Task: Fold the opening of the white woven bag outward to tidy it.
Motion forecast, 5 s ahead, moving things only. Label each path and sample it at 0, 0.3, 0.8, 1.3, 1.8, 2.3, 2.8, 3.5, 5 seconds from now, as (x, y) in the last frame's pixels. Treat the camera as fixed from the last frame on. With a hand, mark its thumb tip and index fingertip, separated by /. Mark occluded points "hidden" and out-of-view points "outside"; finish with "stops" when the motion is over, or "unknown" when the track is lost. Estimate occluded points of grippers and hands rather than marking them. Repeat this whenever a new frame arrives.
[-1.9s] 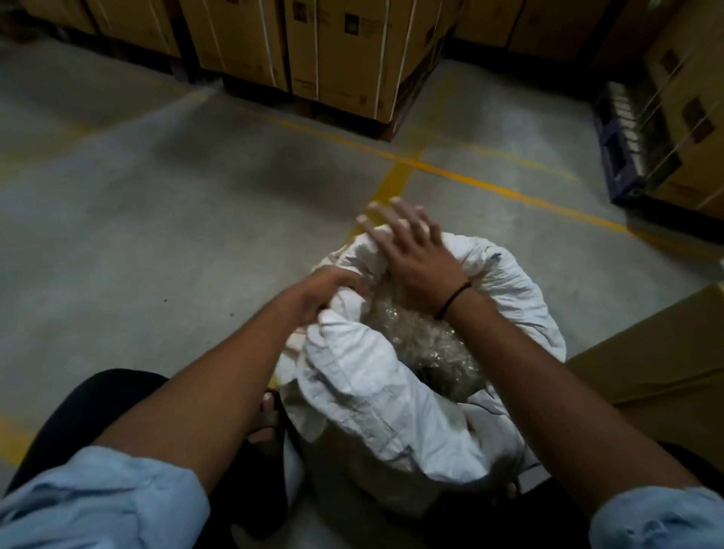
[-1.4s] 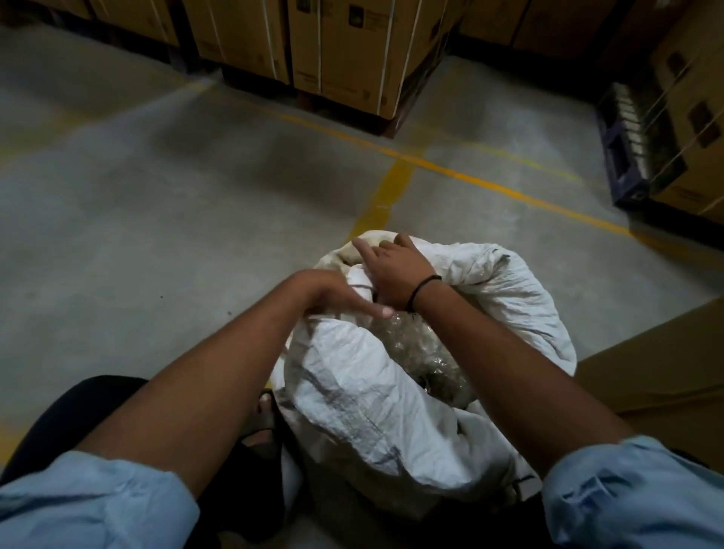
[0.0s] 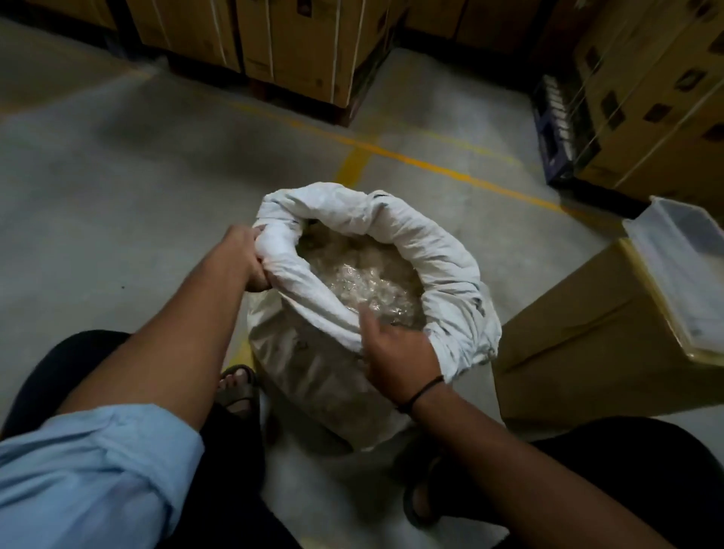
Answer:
white woven bag: (368, 317) (371, 319) (373, 322) (373, 320) (371, 324) (380, 325) (373, 326) (371, 327) (379, 324)
left hand: (274, 250)/(278, 256) (315, 224)/(267, 197) (380, 305)/(375, 294) (358, 333)/(372, 307) (362, 381)/(378, 356) (370, 375)/(380, 334) (370, 356)/(378, 341) (363, 376)/(363, 359) (401, 412)/(385, 359)
right hand: (367, 354)/(366, 301) (389, 351)/(377, 312) (368, 416)/(376, 334) (388, 313)/(379, 301) (380, 373)/(366, 321) (391, 342)/(381, 305) (382, 381)/(385, 331) (444, 314)/(514, 327) (457, 287)/(510, 293)

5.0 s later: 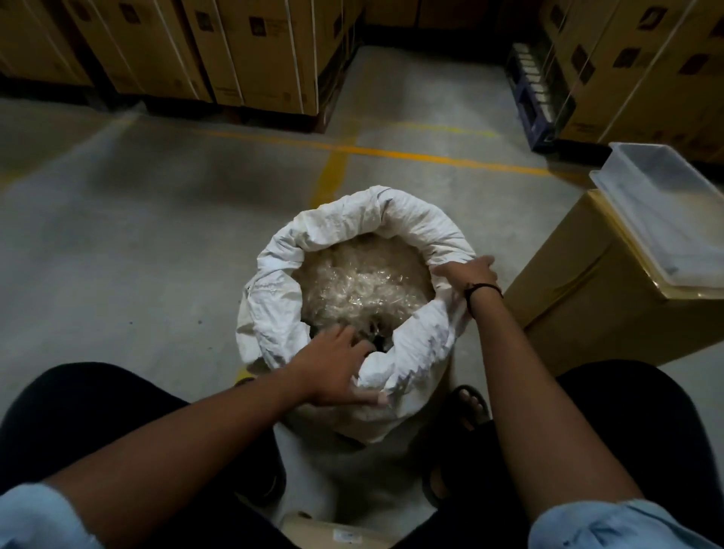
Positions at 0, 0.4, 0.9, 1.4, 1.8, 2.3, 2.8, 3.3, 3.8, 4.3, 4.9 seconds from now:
left hand: (383, 395)/(368, 347) (353, 269)/(340, 208) (334, 215)/(327, 206) (314, 202)/(306, 217) (290, 244)/(232, 234) (285, 284)/(231, 289) (233, 253)/(247, 257) (242, 255)/(248, 260) (318, 262)/(289, 195) (322, 296)/(337, 288) (330, 337)/(344, 317)
right hand: (425, 267)/(483, 264) (389, 254)/(420, 196) (421, 217)/(428, 216) (430, 198)/(437, 204) (404, 241)/(442, 217) (438, 280)/(464, 289) (483, 261)/(492, 276) (330, 375)/(350, 289) (393, 283)/(384, 259) (363, 361)/(366, 282) (361, 357)/(352, 292)

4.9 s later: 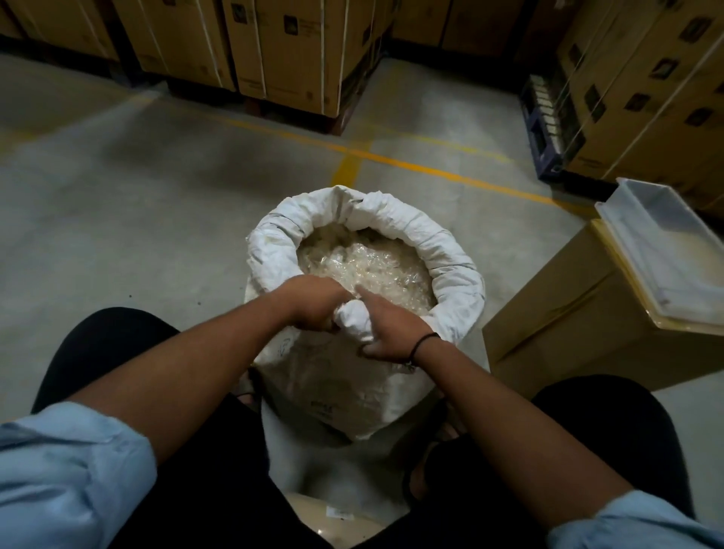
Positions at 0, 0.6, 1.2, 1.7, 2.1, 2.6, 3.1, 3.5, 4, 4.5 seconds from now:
left hand: (336, 327)/(351, 310) (329, 348)/(334, 332) (336, 354)/(340, 330) (336, 243)/(329, 207) (338, 230)/(327, 197) (322, 196)/(316, 181) (336, 294)/(310, 289) (326, 288)/(306, 272) (338, 365)/(355, 320) (351, 315)/(354, 303)
right hand: (364, 350)/(361, 287) (358, 358)/(352, 317) (387, 340)/(371, 310) (401, 269)/(425, 218) (409, 228)/(431, 207) (431, 217)/(447, 195) (390, 310)/(413, 279) (407, 304)/(415, 280) (368, 363)/(368, 307) (369, 346)/(362, 309)

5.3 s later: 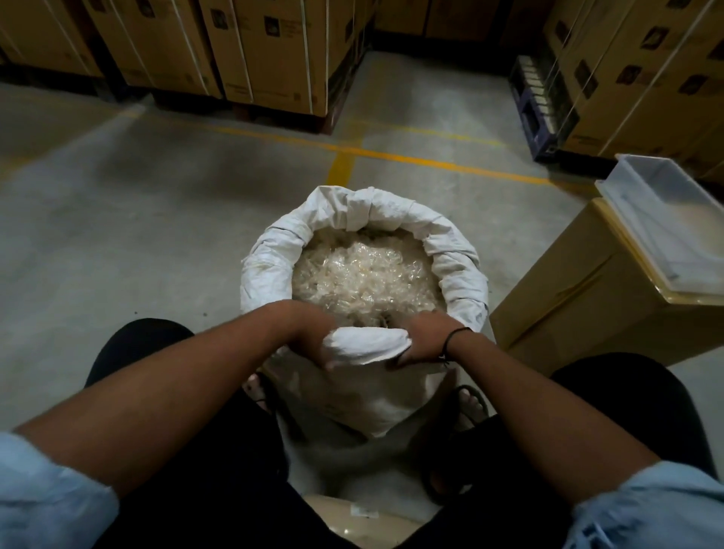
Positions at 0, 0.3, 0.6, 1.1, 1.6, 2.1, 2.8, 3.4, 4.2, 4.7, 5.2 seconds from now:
left hand: (335, 367)/(331, 339) (345, 297)/(321, 287) (319, 269)/(275, 241) (296, 257)/(275, 242) (281, 219)/(269, 204) (346, 224)/(327, 197) (324, 187)/(299, 180) (288, 282)/(253, 295) (362, 373)/(366, 304) (365, 364)/(364, 336) (363, 352)/(364, 342)
right hand: (389, 367)/(399, 344) (392, 368)/(400, 345) (407, 285)/(439, 257) (453, 264)/(480, 243) (447, 238)/(469, 216) (384, 209)/(394, 192) (403, 193)/(416, 176) (462, 293)/(488, 295) (370, 368)/(367, 304) (375, 352)/(372, 317) (377, 373)/(372, 347)

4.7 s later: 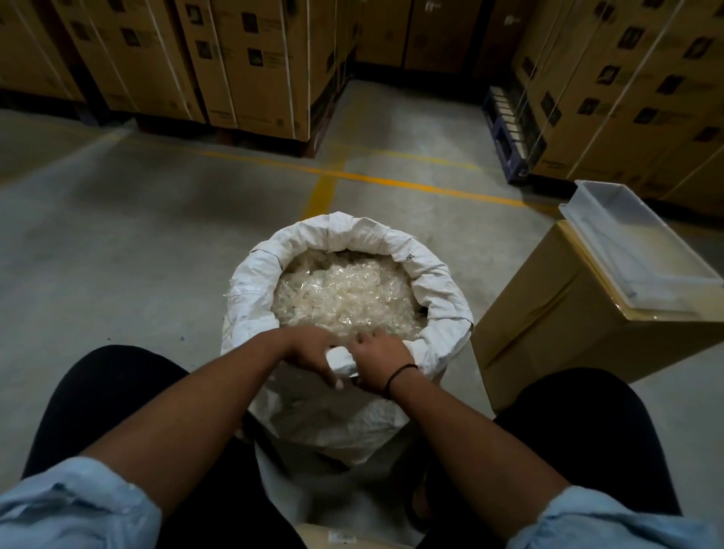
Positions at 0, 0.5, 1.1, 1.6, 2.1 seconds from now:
left hand: (341, 387)/(341, 358) (340, 375)/(341, 365) (336, 388)/(335, 368) (349, 395)/(352, 355) (336, 289)/(326, 268)
right hand: (353, 375)/(350, 339) (354, 397)/(350, 369) (349, 403)/(347, 359) (347, 392)/(350, 363) (360, 295)/(383, 263)

